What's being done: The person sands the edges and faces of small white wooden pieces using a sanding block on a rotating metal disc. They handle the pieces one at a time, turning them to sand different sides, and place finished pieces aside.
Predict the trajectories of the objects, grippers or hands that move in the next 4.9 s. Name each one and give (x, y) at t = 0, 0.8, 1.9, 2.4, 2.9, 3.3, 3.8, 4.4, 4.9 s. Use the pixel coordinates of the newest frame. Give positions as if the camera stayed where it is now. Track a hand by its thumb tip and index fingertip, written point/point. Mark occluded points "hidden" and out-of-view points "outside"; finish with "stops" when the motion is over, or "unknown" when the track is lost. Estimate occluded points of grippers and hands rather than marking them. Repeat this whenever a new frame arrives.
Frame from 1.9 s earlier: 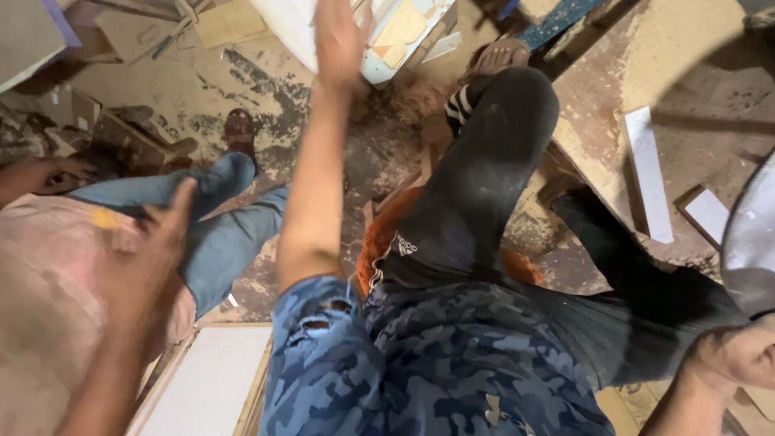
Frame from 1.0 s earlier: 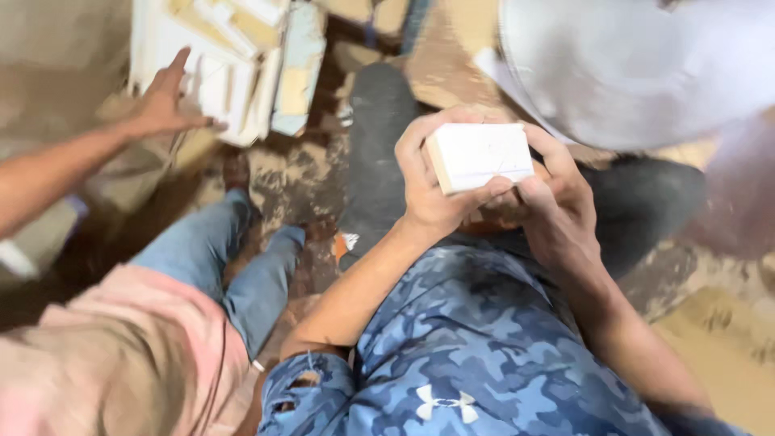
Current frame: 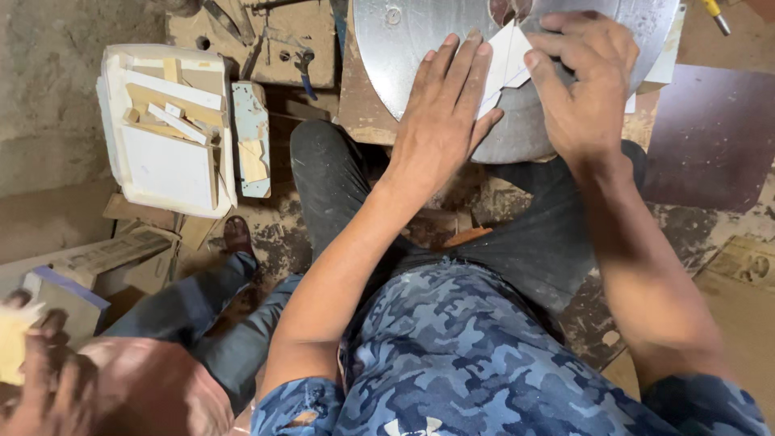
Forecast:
small white-faced wooden block: (503, 63) (500, 39) (497, 25) (492, 27) (487, 25) (486, 20) stops
left hand: (499, 111)/(484, 44) (497, 84)/(481, 19) (498, 64)/outside (495, 67)/outside (493, 62)/outside (491, 64)/outside (488, 63)/outside stops
right hand: (537, 61)/(528, 40) (541, 39)/(536, 35) (533, 10)/(535, 16) (533, 16)/(531, 14) (531, 11)/(526, 14) (528, 16)/(524, 24) (531, 17)/(532, 13) (525, 7)/outside (529, 11)/outside

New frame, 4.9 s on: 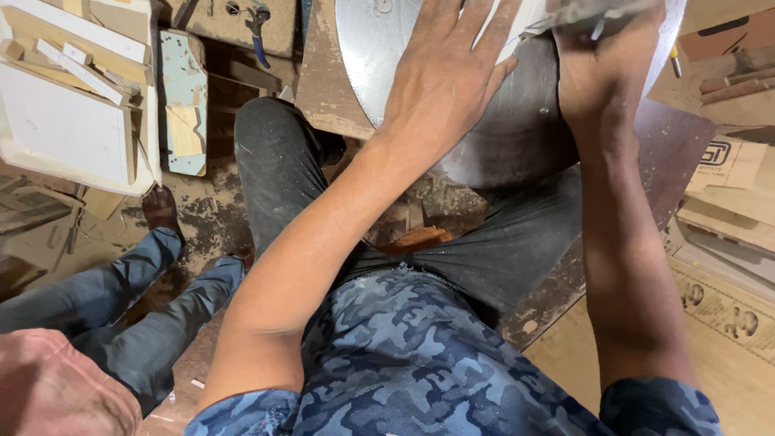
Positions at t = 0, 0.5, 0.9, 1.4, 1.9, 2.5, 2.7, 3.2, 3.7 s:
small white-faced wooden block: (527, 19) (523, 27) (465, 109) (70, 158) (57, 175) (57, 175) hidden hidden hidden
notched white-faced wooden block: (184, 130) (184, 130) (184, 130) (184, 130) (179, 140) (294, 157) (452, 186) (578, 102) (567, 79)
left hand: (512, 62)/outside (510, 68)/outside (485, 117)/(472, 53) (119, 130)/(70, 129) (177, 141)/(138, 135) (251, 189)/(268, 162) (402, 208)/(420, 184) (542, 150)/(554, 83) (542, 100)/(560, 32)
right hand: (561, 17)/(580, 1) (569, 19)/(588, 8) (497, 106)/(498, 99) unknown

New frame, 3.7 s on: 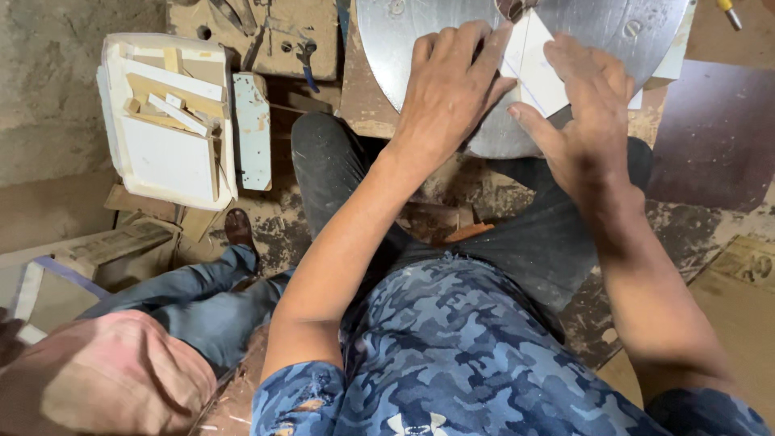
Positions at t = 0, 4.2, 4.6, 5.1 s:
notched white-faced wooden block: (534, 63) (519, 35) (482, 97) hidden
left hand: (508, 84)/(504, 24) (486, 58)/(478, 13) (495, 121)/(458, 62) (438, 95)/(425, 81)
right hand: (517, 116)/(550, 58) (508, 85)/(532, 25) (457, 174)/(515, 81) (501, 164)/(504, 149)

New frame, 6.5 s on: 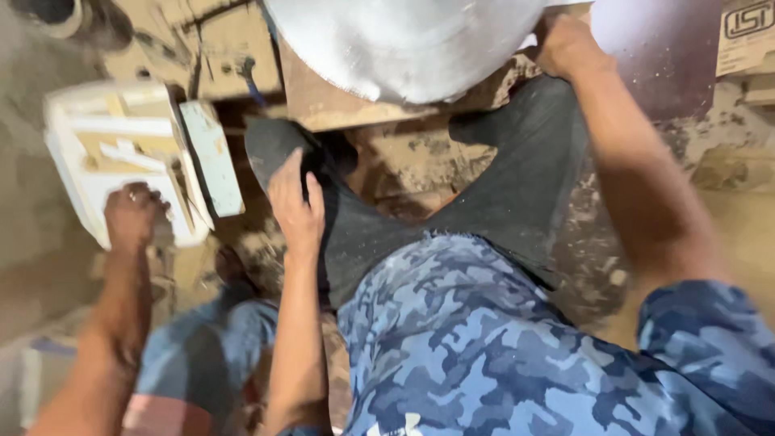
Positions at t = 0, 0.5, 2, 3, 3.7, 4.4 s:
long white marked wooden strip: (529, 42) (586, 21) outside outside stops
left hand: (308, 173)/(298, 151) (408, 180)/(408, 157) outside outside stops
right hand: (530, 49)/(537, 38) (518, 58)/(514, 43) outside outside outside outside

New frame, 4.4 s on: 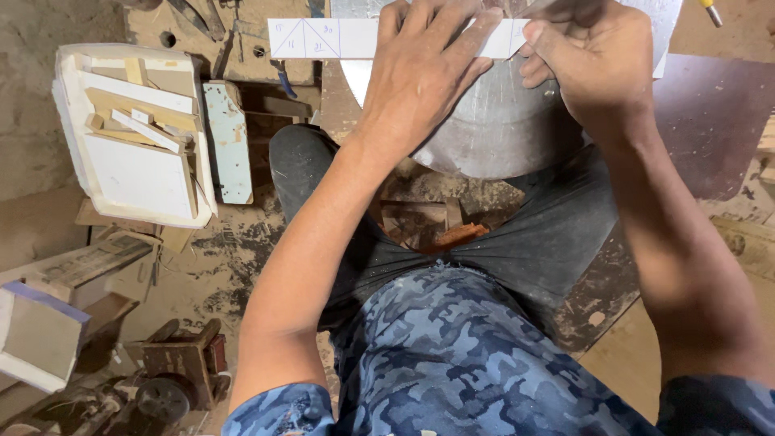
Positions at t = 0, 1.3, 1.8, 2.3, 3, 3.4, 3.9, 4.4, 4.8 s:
long white marked wooden strip: (401, 38) (395, 34) (396, 35) (398, 31) (395, 27) (394, 27) (391, 25) (388, 23) (364, 40)
left hand: (488, 62)/(492, 11) (480, 61)/(491, 7) (482, 60)/(492, 6) (488, 54)/outside (487, 52)/outside (488, 53)/outside (487, 54)/outside (487, 48)/outside (462, 65)/(458, 7)
right hand: (536, 31)/(529, 28) (539, 28)/(530, 27) (539, 25)/(529, 25) (541, 19)/(533, 18) (547, 18)/(534, 15) (543, 29)/(535, 19) (552, 18)/(541, 18) (546, 18)/(535, 14) (566, 27)/(565, 16)

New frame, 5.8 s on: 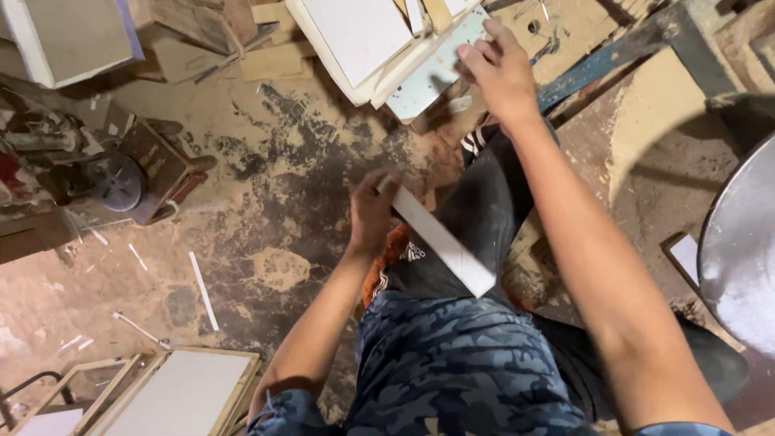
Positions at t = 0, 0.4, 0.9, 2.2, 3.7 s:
long white marked wooden strip: (438, 237) (569, 199) (739, 264) (763, 248) (766, 247)
left hand: (395, 179)/(400, 174) (496, 122)/(505, 110) (754, 293)/outside outside outside
right hand: (465, 58)/(475, 36) (602, 270)/(651, 240) outside outside outside

